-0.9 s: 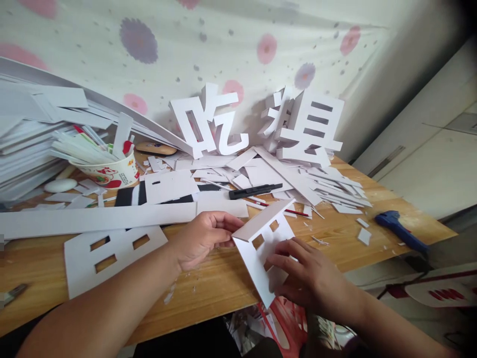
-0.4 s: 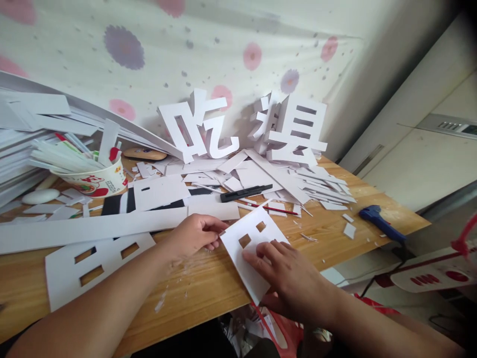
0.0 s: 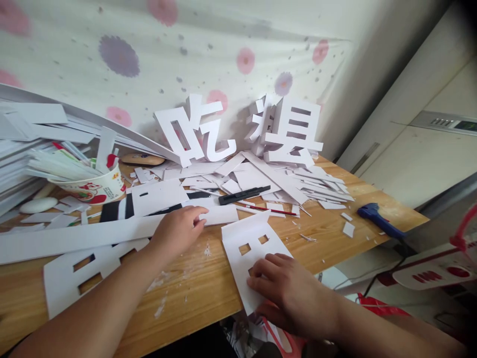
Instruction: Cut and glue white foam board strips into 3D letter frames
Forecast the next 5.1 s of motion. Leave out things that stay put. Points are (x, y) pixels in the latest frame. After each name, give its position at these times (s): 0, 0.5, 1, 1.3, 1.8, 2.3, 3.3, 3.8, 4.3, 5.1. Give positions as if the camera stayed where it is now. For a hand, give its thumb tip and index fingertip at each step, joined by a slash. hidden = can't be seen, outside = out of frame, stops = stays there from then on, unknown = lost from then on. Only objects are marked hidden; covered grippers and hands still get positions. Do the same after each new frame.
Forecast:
white foam panel with four windows and a side wall: (255, 254) (262, 273) (262, 273) (262, 273) (262, 273) (262, 273) (264, 253) (265, 249) stops
short white foam strip: (214, 212) (210, 212) (259, 246) (263, 262) (247, 265) (272, 282) (271, 285) (275, 280) (281, 282) (281, 282)
left hand: (203, 220)/(208, 212) (201, 226)/(202, 204) (227, 249)/(226, 214) (226, 241)/(228, 215) (220, 239)/(225, 240) (222, 236)/(219, 239) (244, 284)/(245, 273) (250, 296)/(243, 296) (256, 298)/(253, 296) (256, 295)/(255, 301)
right hand: (257, 309)/(253, 294) (277, 273)/(263, 262) (294, 249)/(279, 226) (280, 272)/(261, 257) (264, 315)/(248, 292) (296, 261)/(286, 264) (299, 272)/(290, 275) (305, 267)/(294, 268) (312, 266)/(305, 271) (311, 266)/(305, 273)

